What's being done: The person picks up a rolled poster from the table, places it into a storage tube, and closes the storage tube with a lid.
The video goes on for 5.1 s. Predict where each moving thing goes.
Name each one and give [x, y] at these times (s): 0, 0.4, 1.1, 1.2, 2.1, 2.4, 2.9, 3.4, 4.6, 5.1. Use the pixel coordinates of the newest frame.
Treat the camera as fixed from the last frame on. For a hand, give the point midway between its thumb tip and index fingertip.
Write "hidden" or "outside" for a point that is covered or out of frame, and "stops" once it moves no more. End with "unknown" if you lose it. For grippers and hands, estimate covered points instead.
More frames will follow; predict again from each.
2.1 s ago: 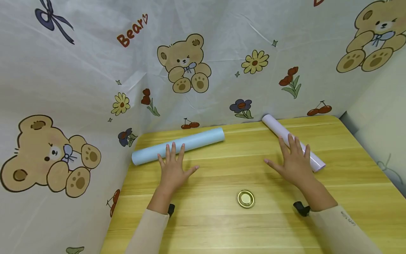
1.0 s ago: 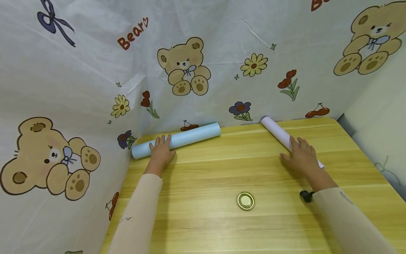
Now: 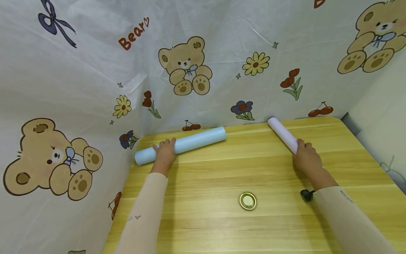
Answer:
light blue storage tube: [181, 145] [182, 148] [183, 155] [183, 156] [186, 163] [187, 164] [187, 166] hidden hidden hidden
rolled pale pink poster: [296, 146] [298, 151] [302, 158] [302, 159] [300, 162] [301, 161] [301, 159] [300, 160] [294, 162] [292, 163]
left hand: [177, 146] [178, 150] [179, 156] [180, 157] [182, 165] [182, 166] [182, 169] unknown
right hand: [302, 147] [305, 154] [308, 161] [308, 162] [304, 164] [305, 161] [305, 161] [303, 161] [296, 163] [294, 164]

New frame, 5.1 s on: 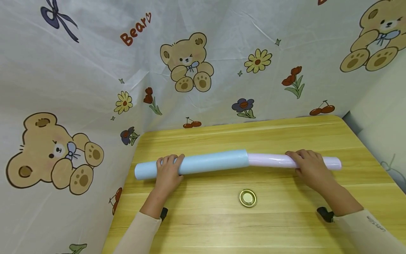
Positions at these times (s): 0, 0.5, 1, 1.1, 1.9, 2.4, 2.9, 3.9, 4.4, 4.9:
rolled pale pink poster: [292, 162] [290, 161] [285, 161] [285, 162] [278, 163] [275, 162] [270, 162] [263, 161] stops
right hand: [294, 162] [293, 162] [289, 162] [288, 162] [283, 163] [280, 161] [279, 161] [270, 162] stops

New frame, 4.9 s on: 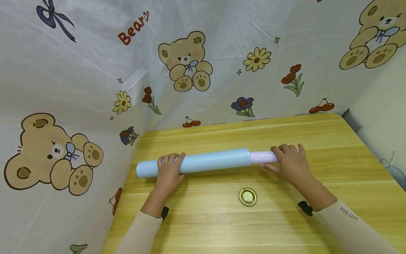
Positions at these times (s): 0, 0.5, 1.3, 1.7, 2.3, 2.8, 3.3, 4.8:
right hand: [271, 159] [273, 159] [284, 153] [284, 155] [286, 154] [285, 153] [281, 155] [270, 157]

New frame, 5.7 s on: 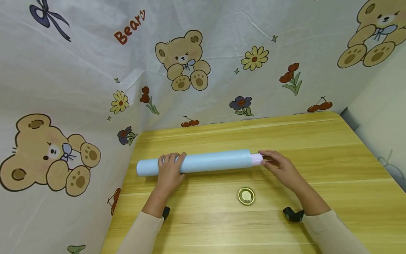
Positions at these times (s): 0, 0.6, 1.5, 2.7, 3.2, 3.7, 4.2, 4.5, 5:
round gold metal lid: [246, 196] [246, 196] [246, 196] [246, 196] [246, 196] [248, 190] [256, 175] [258, 170] [258, 162]
right hand: [263, 158] [263, 158] [259, 161] [253, 185] [246, 197] [247, 191] [257, 175] [259, 169] [260, 162]

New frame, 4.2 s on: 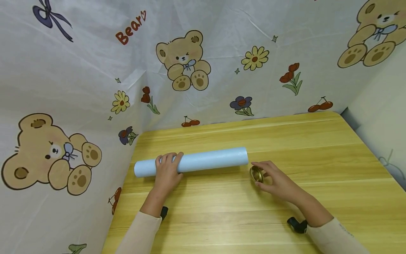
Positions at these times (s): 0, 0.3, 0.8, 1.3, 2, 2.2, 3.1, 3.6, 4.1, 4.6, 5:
light blue storage tube: [192, 162] [192, 162] [192, 163] [194, 164] [196, 164] [197, 164] [197, 166] [197, 166] [198, 167] [204, 167] [210, 168]
round gold metal lid: [256, 175] [259, 169] [258, 162] [255, 160] [256, 160] [256, 160] [256, 164] [255, 163] [256, 163] hidden hidden
right hand: [257, 174] [260, 169] [261, 161] [259, 159] [260, 158] [260, 158] [260, 162] [259, 161] [259, 160] [262, 156] [266, 156]

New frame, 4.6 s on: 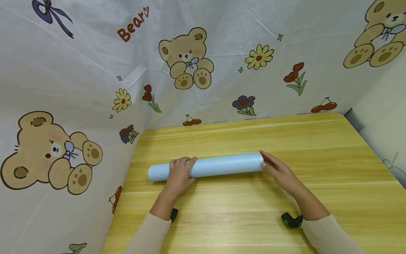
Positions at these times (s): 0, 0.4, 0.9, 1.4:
light blue storage tube: [206, 167] [212, 168] [218, 167] [226, 164]
left hand: [199, 169] [205, 169] [209, 168] [196, 167]
right hand: [265, 157] [269, 157] [275, 155] [283, 153]

